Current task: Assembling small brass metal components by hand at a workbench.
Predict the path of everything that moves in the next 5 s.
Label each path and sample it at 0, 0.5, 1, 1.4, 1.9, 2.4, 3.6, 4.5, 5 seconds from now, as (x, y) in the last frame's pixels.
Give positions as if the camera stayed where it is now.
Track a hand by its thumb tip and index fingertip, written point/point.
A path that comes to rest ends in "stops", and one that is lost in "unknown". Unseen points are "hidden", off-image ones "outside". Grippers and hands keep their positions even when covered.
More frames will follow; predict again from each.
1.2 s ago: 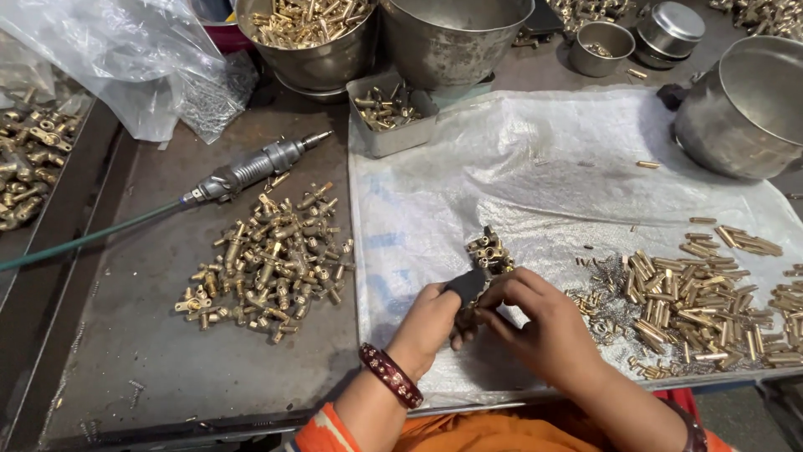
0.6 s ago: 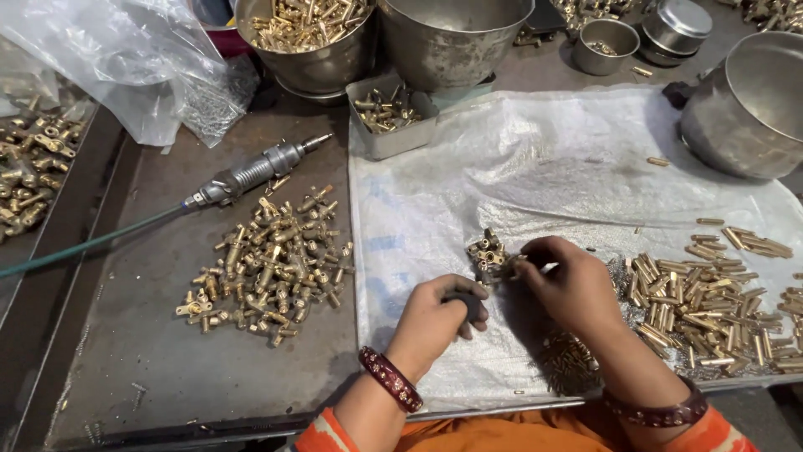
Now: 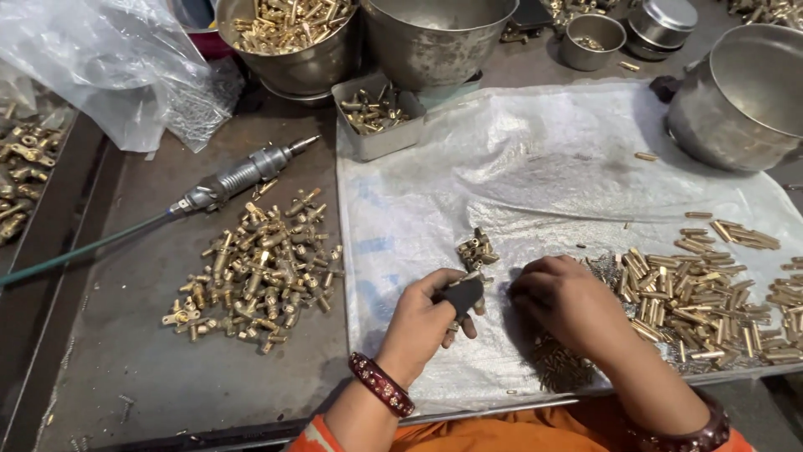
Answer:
brass fitting: (473, 279) (468, 298) (465, 297) (475, 310) (459, 294) (462, 300) (487, 302) (449, 300) (457, 295)
handful of brass fittings: (453, 325) hidden hidden hidden hidden hidden (463, 351) (442, 326) (445, 323)
left hand: (464, 296)/(477, 285) (467, 323)/(479, 303) (468, 319)/(477, 304) (471, 330)/(478, 300) (467, 314)/(480, 296) (473, 313)/(482, 295) (483, 328)/(497, 327) (447, 276)/(464, 306) (443, 294)/(462, 299)
right hand: (527, 306)/(513, 285) (512, 307)/(504, 289) (495, 320)/(489, 295) (500, 325)/(487, 308) (561, 288)/(532, 248) (631, 251)/(640, 241) (506, 320)/(499, 285) (570, 265)/(570, 252) (481, 307)/(478, 292)

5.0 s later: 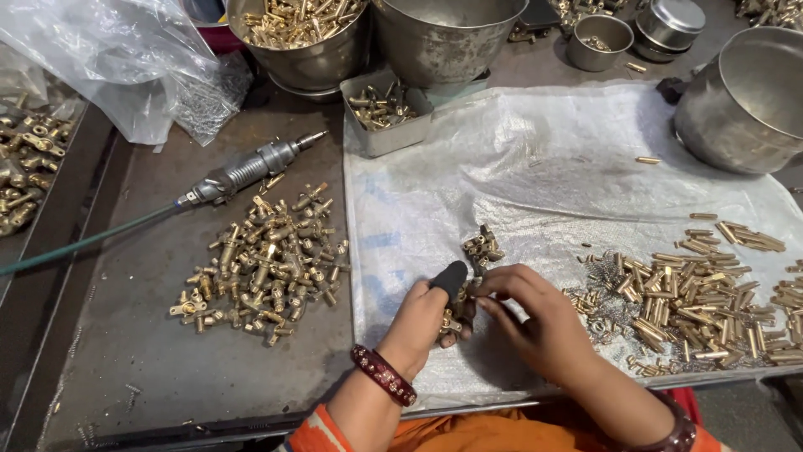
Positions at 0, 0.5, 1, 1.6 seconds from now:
brass fitting: (462, 295) (470, 298) (492, 245) hidden
handful of brass fittings: (449, 323) (452, 327) (449, 319) (453, 304)
left hand: (448, 293)/(467, 299) (454, 295)/(473, 302) (452, 287)/(466, 303) (467, 309)/(474, 291)
right hand: (487, 307)/(485, 292) (476, 316)/(478, 301) (507, 257)/(501, 237) (496, 262)/(495, 244)

